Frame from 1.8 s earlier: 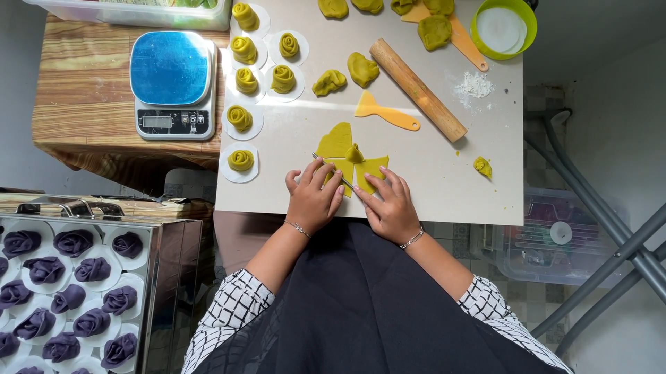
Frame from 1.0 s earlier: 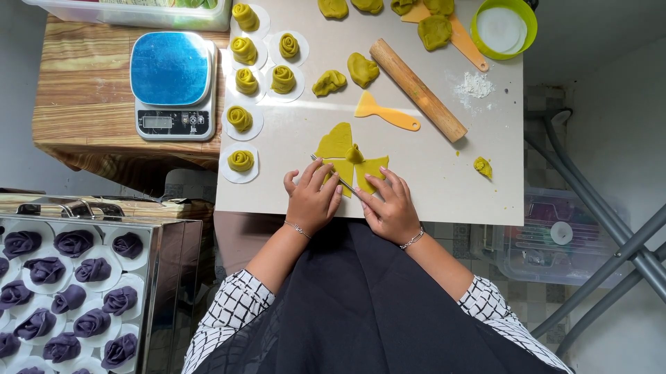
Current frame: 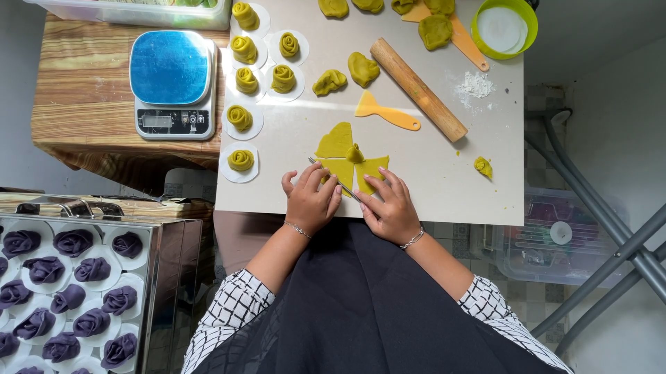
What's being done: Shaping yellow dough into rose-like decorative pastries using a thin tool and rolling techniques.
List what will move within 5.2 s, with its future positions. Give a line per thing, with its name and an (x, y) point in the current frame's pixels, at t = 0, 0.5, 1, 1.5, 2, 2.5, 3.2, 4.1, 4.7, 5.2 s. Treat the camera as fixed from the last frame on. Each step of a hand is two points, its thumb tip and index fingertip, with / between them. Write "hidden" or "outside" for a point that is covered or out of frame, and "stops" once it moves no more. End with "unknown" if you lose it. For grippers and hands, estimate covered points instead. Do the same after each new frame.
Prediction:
thin metal rod: (337, 181) (336, 183) (335, 186) (333, 188) (331, 190) (351, 192) (369, 156) (371, 151) stops
left hand: (339, 188)/(337, 179) (336, 190)/(334, 180) (334, 196)/(334, 177) (326, 201)/(329, 183) (321, 204)/(325, 186) (321, 201)/(329, 191) (338, 187)/(349, 170) (344, 183)/(357, 168) (345, 186)/(357, 172) (344, 186)/(358, 175)
right hand: (364, 205)/(355, 194) (362, 206)/(356, 197) (361, 207)/(357, 200) (359, 209)/(358, 203) (356, 211)/(358, 206) (378, 182)/(380, 182) (384, 138)/(385, 139) (382, 136)/(376, 138) (383, 140)/(377, 142) (385, 140)/(381, 143)

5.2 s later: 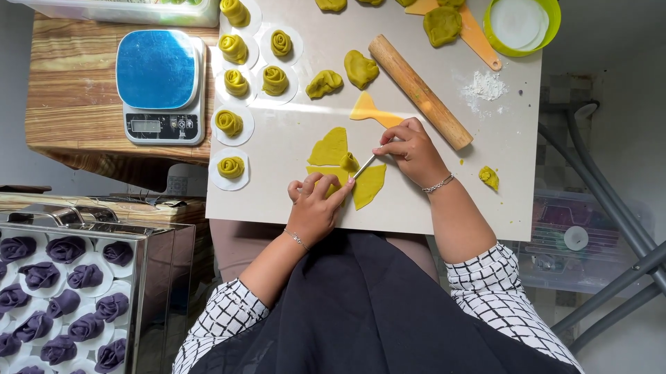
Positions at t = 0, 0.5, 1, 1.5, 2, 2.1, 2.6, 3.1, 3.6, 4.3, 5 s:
thin metal rod: (368, 161) (371, 161) (372, 163) (372, 164) (373, 165) (373, 165) (373, 165) (374, 166) (375, 168) stops
right hand: (382, 149)/(376, 152) (380, 151)/(373, 150) (378, 153)/(372, 151) (380, 156)/(373, 157) (382, 155)/(376, 159) (382, 155)/(376, 160) (383, 156)/(378, 161) (383, 157)/(379, 163) (383, 162)/(379, 163) stops

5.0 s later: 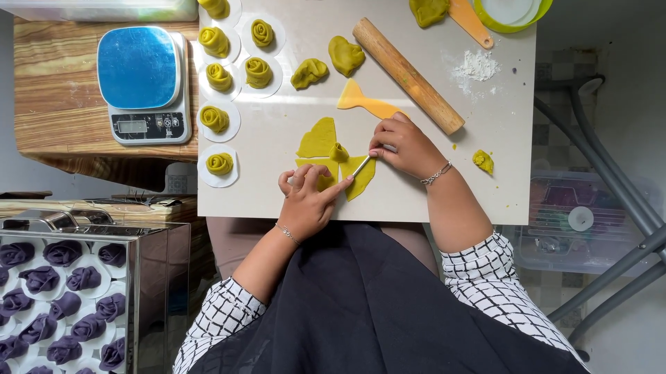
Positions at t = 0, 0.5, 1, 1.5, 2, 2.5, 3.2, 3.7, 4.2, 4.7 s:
left hand: (332, 195)/(348, 181) (336, 197)/(351, 184) (338, 198)/(353, 186) (341, 197)/(351, 182) (341, 199)/(355, 184) (342, 201)/(355, 184) (339, 198)/(353, 187) (341, 200)/(354, 185) (343, 202)/(356, 187) (343, 204)/(359, 193)
right hand: (369, 151)/(373, 150) (373, 147)/(376, 146) (377, 144)/(384, 143) (378, 146)/(385, 144) (379, 148)/(388, 145) (382, 150)/(389, 147) stops

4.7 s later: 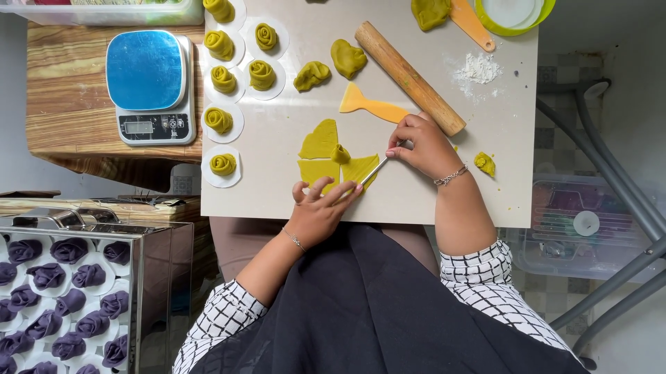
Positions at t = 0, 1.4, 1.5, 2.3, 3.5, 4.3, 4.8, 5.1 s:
thin metal rod: (379, 165) (382, 166) (382, 166) (384, 168) (346, 168) (354, 157) stops
left hand: (343, 205)/(360, 193) (367, 227)/(371, 187) (368, 227)/(372, 188) (369, 230)/(376, 191) (329, 191)/(340, 179) stops
right hand: (385, 153)/(393, 150) (387, 157)/(394, 153) (387, 157)/(394, 153) (391, 161)/(396, 157) (370, 143)/(373, 145) (365, 147)/(361, 149) stops

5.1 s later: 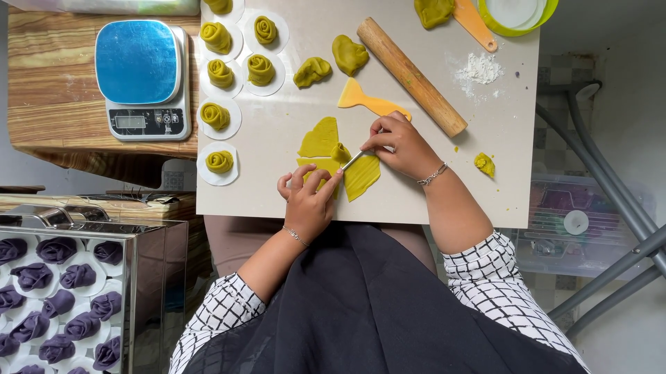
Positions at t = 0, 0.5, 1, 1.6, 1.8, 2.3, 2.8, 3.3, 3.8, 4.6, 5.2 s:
thin metal rod: (357, 156) (360, 155) (362, 155) (361, 156) (362, 156) (363, 157) (365, 158) (367, 158) (368, 159) (372, 162) (373, 162)
left hand: (327, 187)/(342, 174) (327, 187)/(342, 176) (328, 188)/(343, 178) (327, 189)/(344, 176) (326, 188)/(341, 170) (330, 191)/(346, 176) (329, 189)/(346, 181) (331, 190)/(348, 184) (331, 191)/(345, 176) (334, 194)/(349, 187) (334, 193)/(350, 185)
right hand: (369, 147)/(365, 149) (367, 142)/(367, 140) (372, 143)/(373, 142) (368, 142)/(370, 142) (367, 142)/(369, 140) (369, 145)/(373, 143) (371, 151)/(376, 148) (373, 146)/(379, 145) (372, 148)/(377, 143) (379, 155)/(381, 152) (381, 158)/(385, 156)

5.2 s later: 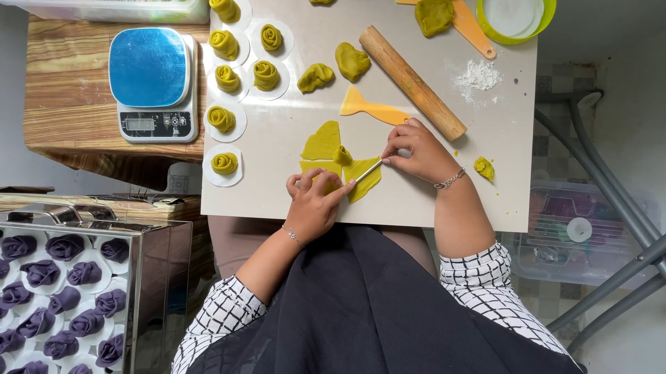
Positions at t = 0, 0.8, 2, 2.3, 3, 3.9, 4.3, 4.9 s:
thin metal rod: (375, 165) (378, 167) (381, 174) (382, 173) (384, 175) (385, 178) (383, 182) (381, 193)
left hand: (336, 195)/(351, 187) (336, 197)/(354, 191) (337, 199)/(356, 195) (339, 199)/(357, 192) (341, 204)/(360, 194) (344, 208)/(365, 197) (342, 209)/(363, 198) (338, 216)/(354, 212)
right hand: (383, 161)/(387, 159) (383, 159)/(389, 153) (388, 168)/(393, 165) (389, 169)/(392, 167) (393, 171)/(396, 170) (399, 171)/(397, 172) (402, 176)/(399, 177) (404, 178)/(398, 184)

